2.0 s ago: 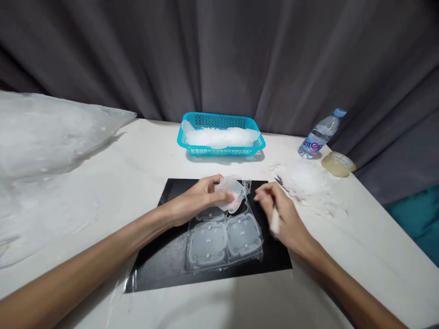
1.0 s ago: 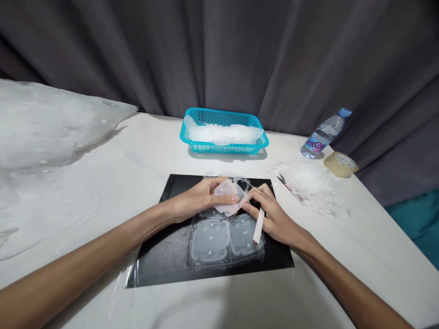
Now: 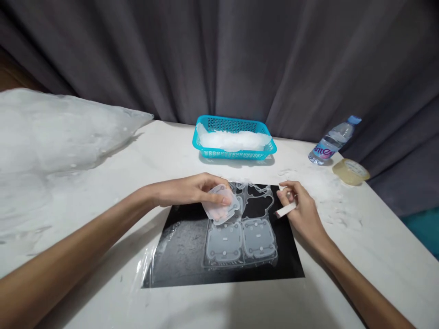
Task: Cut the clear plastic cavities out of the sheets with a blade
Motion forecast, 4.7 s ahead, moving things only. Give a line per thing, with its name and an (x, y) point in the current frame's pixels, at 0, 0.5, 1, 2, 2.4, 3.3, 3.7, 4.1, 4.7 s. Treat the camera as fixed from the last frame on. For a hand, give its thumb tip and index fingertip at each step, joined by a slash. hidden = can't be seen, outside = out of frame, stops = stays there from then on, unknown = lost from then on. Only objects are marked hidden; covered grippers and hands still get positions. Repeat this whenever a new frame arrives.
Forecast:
white craft knife: (286, 209) (264, 263) (292, 235) (268, 246) (264, 255) (269, 270) (289, 214) (304, 258) (260, 234)
clear plastic cavity: (232, 208) (226, 208) (229, 215) (229, 215) (229, 215) (229, 215) (241, 196) (231, 198) (227, 202)
clear plastic cavity: (259, 239) (255, 245) (254, 259) (254, 259) (254, 259) (254, 259) (254, 259) (256, 237) (255, 238)
clear plastic cavity: (224, 243) (222, 245) (222, 256) (222, 256) (222, 256) (222, 256) (222, 256) (225, 237) (225, 236)
left hand: (234, 203)/(230, 207) (224, 151)/(225, 136) (227, 237)/(235, 203) (228, 249)/(233, 204) (229, 248)/(233, 204) (230, 249)/(234, 201) (237, 232)/(236, 180) (243, 202)/(235, 200) (244, 211)/(233, 201)
right hand: (279, 193)/(280, 188) (243, 256)/(242, 231) (265, 221)/(244, 224) (238, 240)/(233, 240) (235, 240)/(230, 241) (242, 227)/(230, 218) (259, 197)/(250, 191) (272, 209)/(253, 209) (241, 216)/(246, 206)

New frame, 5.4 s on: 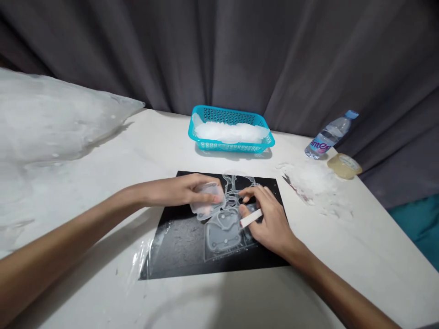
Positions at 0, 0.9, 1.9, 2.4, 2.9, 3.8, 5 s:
white craft knife: (251, 218) (250, 214) (263, 256) (267, 253) (265, 256) (305, 214) (293, 232)
clear plastic cavity: (207, 199) (198, 182) (225, 204) (235, 210) (242, 213) (232, 165) hidden
clear plastic cavity: (250, 226) (254, 229) hidden hidden hidden (250, 209) (250, 209)
left hand: (222, 203)/(217, 206) (216, 172)/(212, 176) (227, 207)/(227, 205) (229, 214)/(230, 212) (240, 217)/(236, 211) (249, 164)/(247, 160) (249, 245)/(252, 231)
right hand: (244, 205)/(240, 196) (246, 196)/(243, 195) (238, 235)/(246, 237) (253, 216)/(250, 215) (252, 216)/(248, 218) (291, 195)/(266, 196) (264, 233)/(262, 233)

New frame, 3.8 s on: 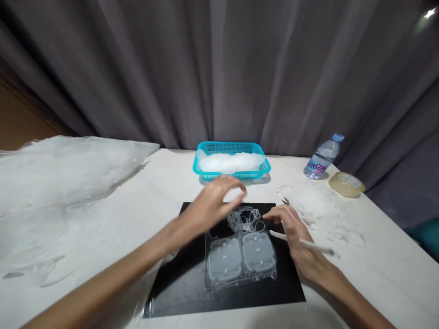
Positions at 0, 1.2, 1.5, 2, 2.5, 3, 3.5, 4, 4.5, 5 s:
white craft knife: (302, 242) (295, 261) (295, 263) (303, 270) (300, 294) (309, 214) (300, 230) (270, 241) (278, 235) (261, 249)
clear plastic sheet frame: (241, 243) (241, 243) (241, 243) (241, 243) (241, 243) (241, 223) (242, 235) (239, 234) (241, 233) (243, 231)
clear plastic cavity: (258, 252) (258, 252) (258, 252) (258, 252) (258, 252) (266, 204) (252, 220) (242, 216) (239, 218) (237, 220)
clear plastic cavity: (224, 260) (224, 260) (224, 260) (224, 260) (224, 260) (224, 260) (230, 246) stops
left hand: (246, 194)/(245, 189) (251, 276)/(255, 261) (254, 284)/(256, 263) (255, 285)/(254, 266) (254, 285)/(253, 271) (253, 272)/(253, 268) (255, 226)/(251, 207) (255, 222)/(241, 220) (253, 224)/(242, 219) (249, 232)/(245, 227)
right hand: (285, 222)/(265, 223) (266, 263)/(264, 263) (266, 262)/(264, 266) (271, 263)/(266, 268) (265, 263)/(251, 255) (281, 194)/(274, 193) (269, 218)/(258, 210) (255, 223)/(254, 219) (256, 221)/(252, 227) (261, 222)/(261, 229)

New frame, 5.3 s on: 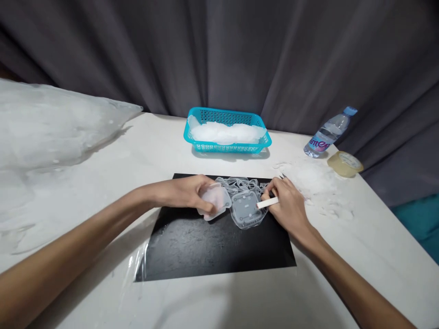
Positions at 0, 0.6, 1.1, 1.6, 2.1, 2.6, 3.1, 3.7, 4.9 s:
white craft knife: (268, 202) (266, 247) (259, 280) (268, 256) (256, 241) (249, 257) (281, 250) (269, 260) (257, 282)
clear plastic sheet frame: (244, 196) (249, 198) (243, 213) (236, 209) stops
clear plastic cavity: (214, 200) (225, 204) (225, 202) (241, 204) (237, 183) hidden hidden hidden hidden
clear plastic cavity: (247, 208) (246, 210) (228, 239) (228, 233) stops
left hand: (218, 217)/(216, 213) (233, 208)/(237, 212) (232, 203)/(236, 208) (242, 210)/(249, 208) (238, 180)/(240, 179) (216, 143)/(213, 127) (223, 251)/(237, 213) (219, 243)/(232, 227) (221, 236)/(223, 218)
right hand: (267, 193)/(268, 196) (251, 227)/(252, 224) (237, 240)/(243, 241) (259, 214)/(255, 214) (255, 211)/(248, 204) (239, 227)/(236, 219) (246, 256)/(240, 252) (236, 252)/(230, 252) (232, 252)/(224, 235)

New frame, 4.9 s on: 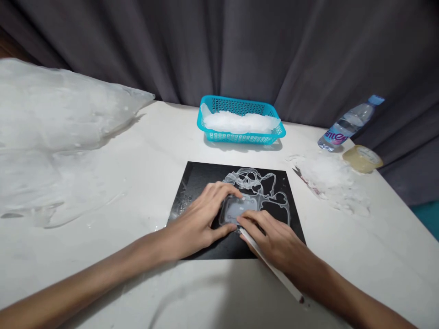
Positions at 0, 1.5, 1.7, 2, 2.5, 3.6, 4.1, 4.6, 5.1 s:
white craft knife: (271, 266) (322, 239) (318, 254) (262, 249) (267, 247) (398, 178) (355, 183) (356, 173) (313, 192)
clear plastic sheet frame: (252, 192) (250, 198) (252, 193) (253, 188) (250, 189) (325, 175) (336, 180) (319, 186) hidden
clear plastic cavity: (239, 209) (245, 201) (233, 196) (228, 200) (225, 214) (220, 221) (225, 207) stops
left hand: (235, 221)/(237, 204) (242, 206)/(241, 200) (239, 199)/(229, 202) (242, 209)/(232, 202) (246, 216)/(238, 217) (236, 220)/(232, 237) (230, 203)/(239, 214) (232, 203)/(239, 214) (231, 204)/(237, 219)
right hand: (245, 237)/(237, 221) (276, 212)/(264, 198) (287, 213)/(269, 215) (249, 217)/(246, 210) (251, 216)/(248, 220) (405, 152)/(402, 142) (343, 167)/(343, 156) (349, 165)/(348, 166) (310, 180)/(314, 186)

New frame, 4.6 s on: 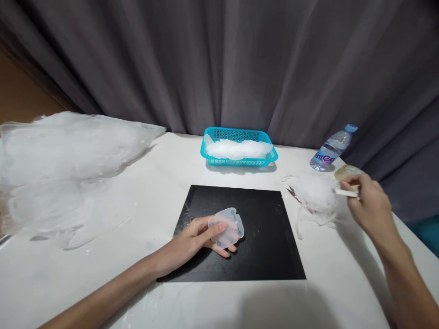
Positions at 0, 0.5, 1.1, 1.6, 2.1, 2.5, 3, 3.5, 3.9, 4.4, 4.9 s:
white craft knife: (346, 193) (310, 211) (293, 204) (286, 206) (280, 204) (330, 208) (401, 251) (374, 243) (265, 265) (256, 287) (262, 287)
clear plastic cavity: (226, 228) (226, 229) (226, 231) (225, 232) (224, 230) (230, 226) (232, 228) (231, 222) (231, 228) (226, 244) (234, 244)
pink utility knife: (301, 201) (301, 201) (301, 201) (305, 202) (310, 202) (316, 203) (397, 262) stops
left hand: (232, 223)/(239, 234) (231, 224)/(237, 239) (231, 227)/(235, 242) (230, 229)/(234, 243) (224, 220)/(235, 241) (224, 223)/(240, 231) (224, 228)/(243, 226) (224, 222)/(240, 228) (224, 230)/(238, 237) (221, 242)/(230, 237) (223, 244)/(236, 238)
right hand: (339, 186)/(338, 186) (306, 200)/(311, 206) (297, 195)/(295, 193) (291, 203)/(286, 200) (281, 200)/(282, 204) (318, 194)/(324, 194) (380, 246)/(381, 248) (362, 232)/(364, 234) (245, 237)/(246, 234) (244, 241)/(235, 236) (247, 242)/(240, 242)

